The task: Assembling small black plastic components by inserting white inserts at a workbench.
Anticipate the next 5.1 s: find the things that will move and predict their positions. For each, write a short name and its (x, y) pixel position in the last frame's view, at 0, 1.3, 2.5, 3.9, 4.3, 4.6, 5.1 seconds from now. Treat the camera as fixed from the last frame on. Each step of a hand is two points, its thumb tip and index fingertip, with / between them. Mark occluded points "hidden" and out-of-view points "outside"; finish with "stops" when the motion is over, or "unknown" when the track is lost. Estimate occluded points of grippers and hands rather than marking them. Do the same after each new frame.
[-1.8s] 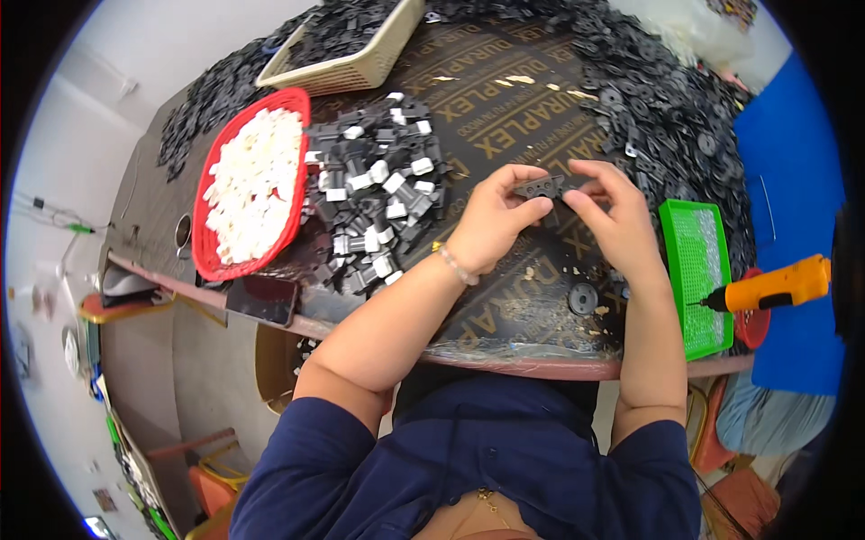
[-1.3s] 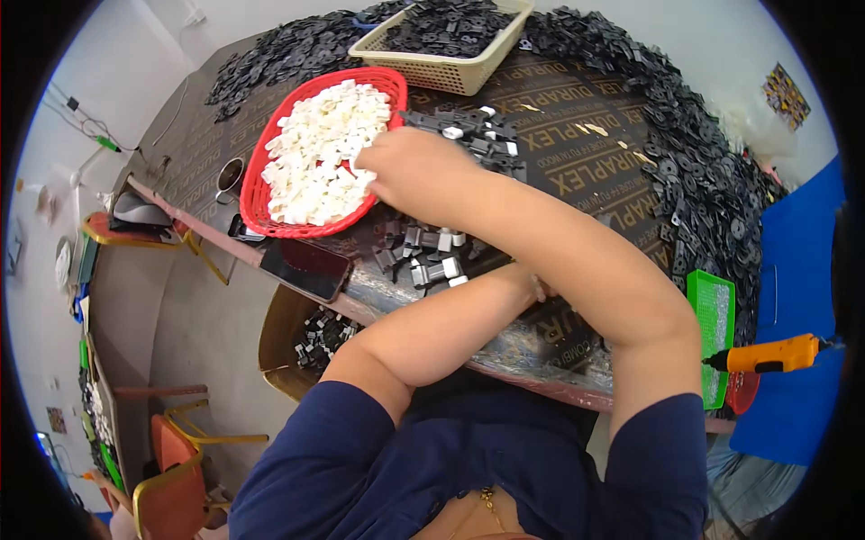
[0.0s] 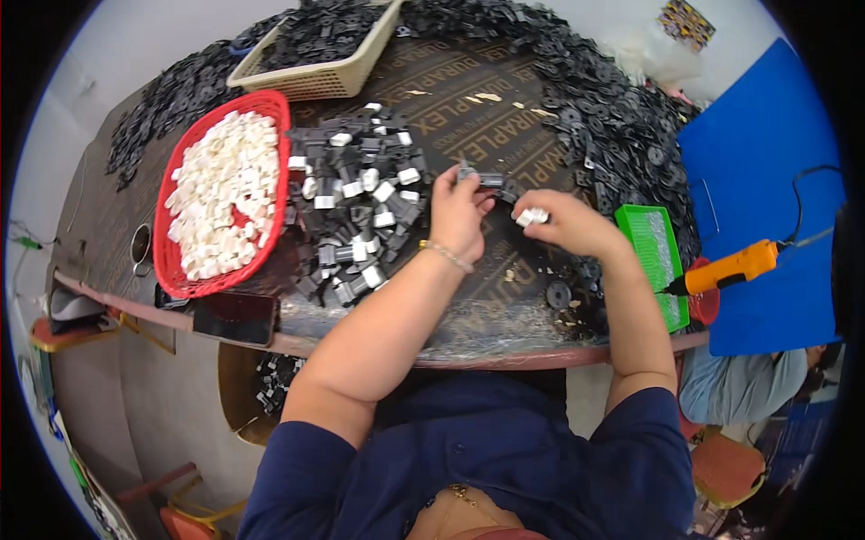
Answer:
black plastic housing: (481, 180) (520, 197) (547, 201) hidden hidden hidden hidden
handful of white inserts: (532, 216) (528, 237) stops
white plastic insert: hidden (557, 206) (558, 229) hidden hidden hidden hidden
black plastic housing half: hidden hidden hidden hidden (497, 180) (512, 180) (523, 198)
left hand: (473, 176)/(465, 167) (513, 204)/(505, 184) (514, 193)/(514, 175) (467, 174)/(471, 167) (513, 200)/(491, 156) (513, 190)/(501, 150) (518, 192)/(526, 178)
right hand: (527, 232)/(517, 216) (560, 201)/(549, 190) (552, 244)/(536, 176) (529, 156)/(517, 143) (520, 192)/(507, 166) (542, 203)/(537, 173) (544, 210)/(533, 176)

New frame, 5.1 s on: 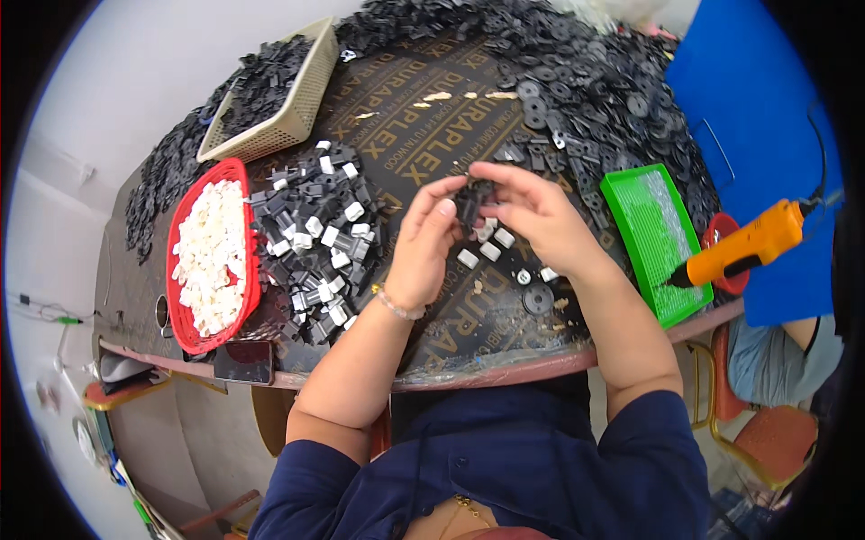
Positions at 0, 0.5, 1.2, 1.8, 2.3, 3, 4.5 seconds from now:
black plastic housing half: (465, 207) (482, 225) (468, 207) (482, 221) (483, 221) (483, 220) (476, 207)
black plastic housing half: (480, 193) (491, 214) (510, 200) (492, 217) (493, 218) (493, 216) (481, 204)
left hand: (453, 203)/(467, 182) (465, 209)/(491, 195) (461, 207)/(467, 185) (473, 217)/(482, 197) (471, 216)/(487, 197) (474, 218)/(486, 193) (472, 226)/(470, 207)
right hand: (493, 213)/(476, 177) (503, 214)/(495, 180) (522, 208)/(521, 157) unknown

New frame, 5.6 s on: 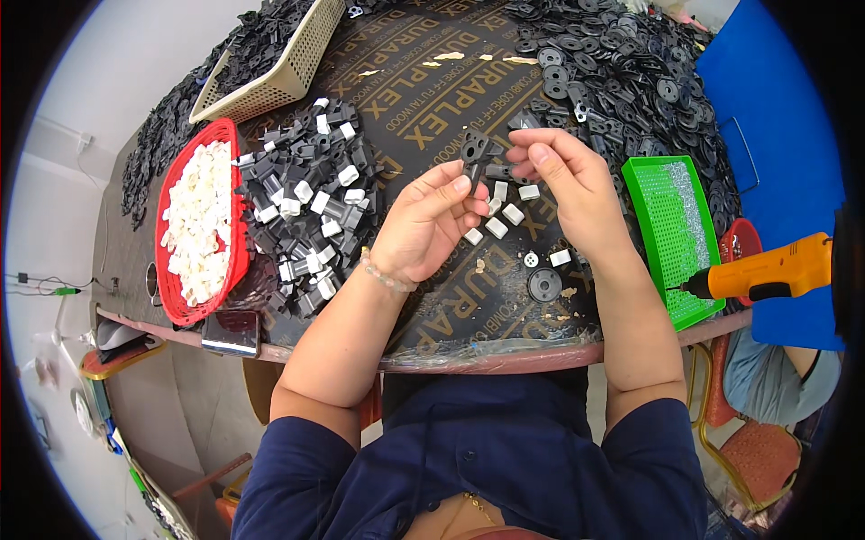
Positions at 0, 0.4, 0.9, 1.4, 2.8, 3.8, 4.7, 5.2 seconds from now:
black plastic housing half: (474, 158) (430, 151) (438, 162) (447, 169) hidden hidden hidden hidden
black plastic housing half: (478, 158) (433, 151) (440, 162) (450, 169) hidden hidden hidden hidden
white plastic insert: (514, 213) (509, 212) (500, 172) (487, 180) hidden hidden hidden hidden
black plastic disc: hidden hidden hidden hidden hidden (504, 46) (501, 104) (501, 104)
black plastic housing half: (503, 171) (503, 171) (503, 171) (503, 171) (503, 171) (503, 171) (510, 174) (535, 168)
left hand: (462, 179)/(477, 170) (451, 169)/(438, 139) (439, 164)/(431, 139) (448, 173)/(430, 145) (432, 160)/(467, 157) (413, 160)/(432, 152) (408, 154)/(423, 142) (440, 166)/(450, 149)
right hand: (536, 144)/(512, 140) (525, 208)/(528, 194) (501, 186)/(492, 162) (488, 185)/(486, 172) (278, 212)/(245, 147) (509, 45)/(512, 50) (530, 183)/(523, 159) (589, 245)/(591, 213)

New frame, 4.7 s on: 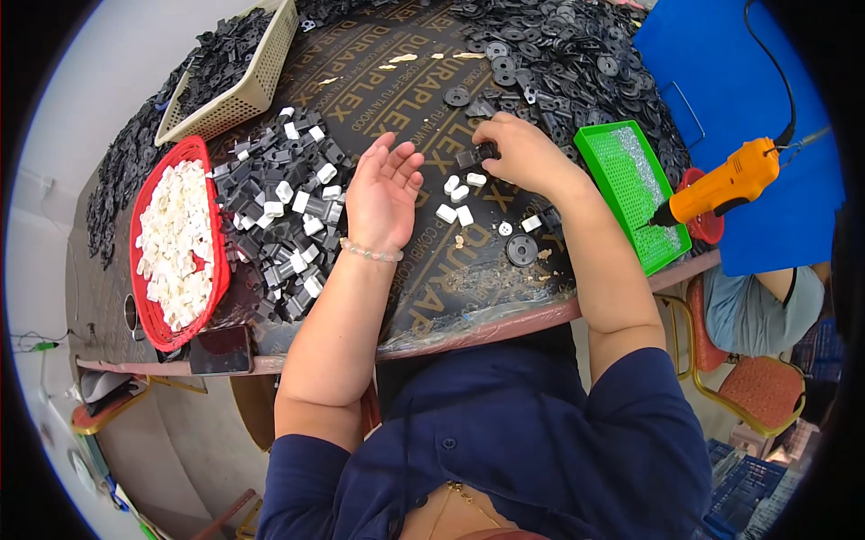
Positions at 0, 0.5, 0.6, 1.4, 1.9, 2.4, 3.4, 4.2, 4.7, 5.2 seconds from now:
black plastic housing half: (551, 217) (553, 217) (554, 217) (418, 146) (446, 162) (452, 165) (446, 141) (413, 145) (445, 147) (272, 145)
black plastic housing half: (476, 155) (499, 146) (499, 146) (493, 152) (454, 160) (453, 165) (444, 142) (410, 147) (444, 150) (278, 144)
white plastic insert: (476, 178) (476, 178) (476, 178) (476, 178) (476, 178) (476, 178) (476, 178) (444, 164) (460, 182) (278, 175)
left hand: (380, 148)/(391, 137) (413, 153)/(420, 139) (415, 154)/(422, 139) (405, 145)/(408, 137) (429, 157)/(433, 148) (433, 160)/(441, 152) (436, 167)/(433, 156) (429, 159)/(399, 125) (439, 159)/(432, 121) (397, 149)/(425, 142)
right hand: (494, 165)/(484, 143) (556, 211)/(553, 182) (558, 231)/(553, 199) (496, 153)/(512, 138) (466, 173)/(452, 132) (467, 173)/(454, 136) (477, 146)/(475, 144) (448, 165)/(440, 153) (454, 189)/(442, 120) (275, 191)/(279, 131)

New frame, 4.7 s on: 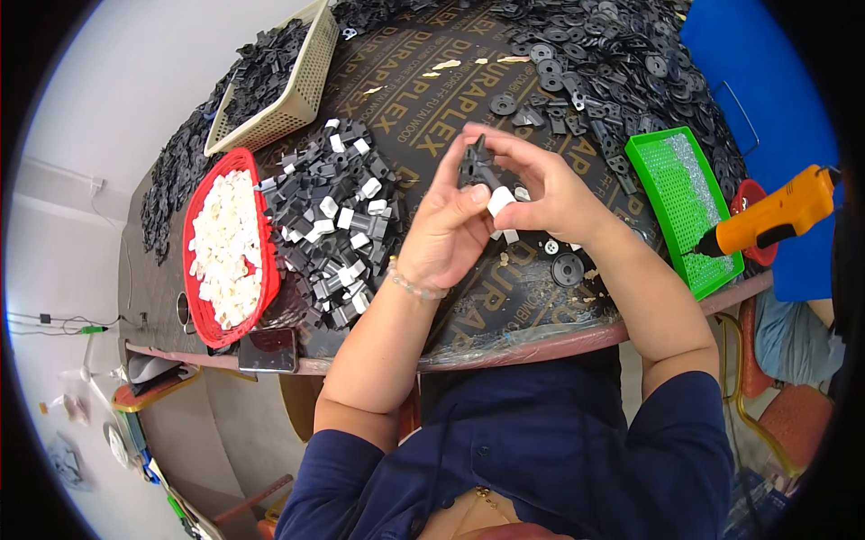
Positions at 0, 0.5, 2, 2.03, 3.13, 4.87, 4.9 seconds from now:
black plastic housing half: (481, 167) (315, 165) hidden hidden hidden hidden hidden
black plastic housing half: (484, 167) (317, 164) hidden hidden hidden hidden hidden
white plastic insert: (501, 201) (310, 197) hidden hidden hidden hidden hidden
handful of black plastic parts: hidden hidden hidden hidden (370, 21) (478, 81) (478, 81)
left hand: (476, 179)/(472, 136) (438, 164)/(468, 156) (471, 183)/(486, 171) (474, 183)/(488, 172) (459, 191)/(473, 175) (445, 165)/(458, 149) (446, 165)/(459, 149)
right hand: (492, 211)/(480, 136) (316, 210)/(319, 151) (345, 73)/(348, 64) (332, 71)/(334, 62) (375, 35)/(372, 14) (575, 127)/(563, 112) (575, 129)/(560, 114)

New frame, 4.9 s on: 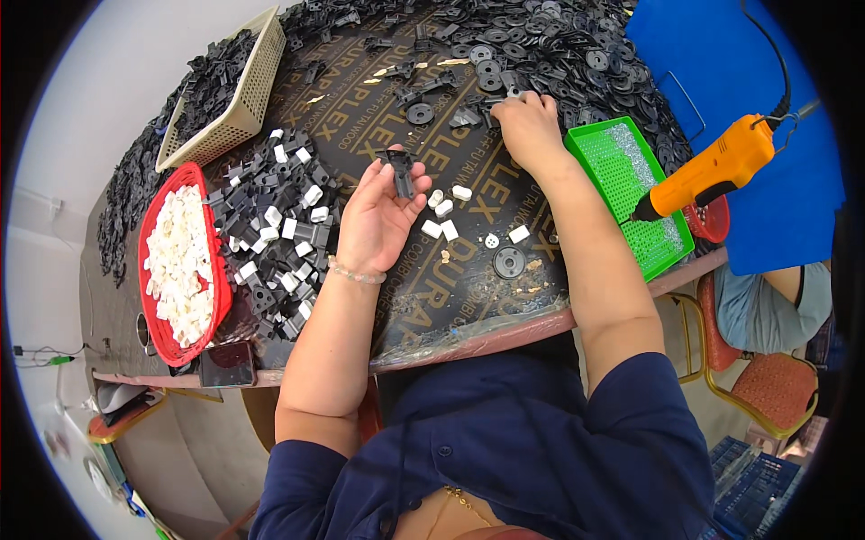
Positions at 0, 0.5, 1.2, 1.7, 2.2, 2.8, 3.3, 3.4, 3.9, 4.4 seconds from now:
black plastic housing half: (400, 170) (405, 166) (392, 163) (404, 169) (423, 162) (388, 156) (370, 165) (375, 165) (413, 175) hidden
black plastic housing half: hidden (491, 108) (412, 160) (412, 166) (427, 160) (391, 156) (373, 164) (378, 165) (416, 174) hidden
white plastic insert: (462, 193) (462, 193) (462, 193) (462, 193) (462, 193) (460, 192) (413, 166) (415, 165) (436, 198) hidden
left hand: (384, 167)/(397, 152) (398, 170)/(400, 146) (378, 161)/(385, 149) (389, 167)/(394, 153) (424, 184)/(421, 164) (392, 172)/(389, 161) (390, 167)/(368, 151) (394, 168)/(371, 153) (415, 183)/(418, 156) (338, 175)/(371, 156)
right hand: (514, 125)/(499, 111) (489, 118)/(482, 101) (429, 187)/(406, 123) (429, 197)/(397, 135) (435, 157)/(427, 142) (454, 192)/(459, 173) (416, 172)/(415, 155) (413, 173)/(415, 157) (423, 216)/(400, 139) (283, 242)/(248, 173)

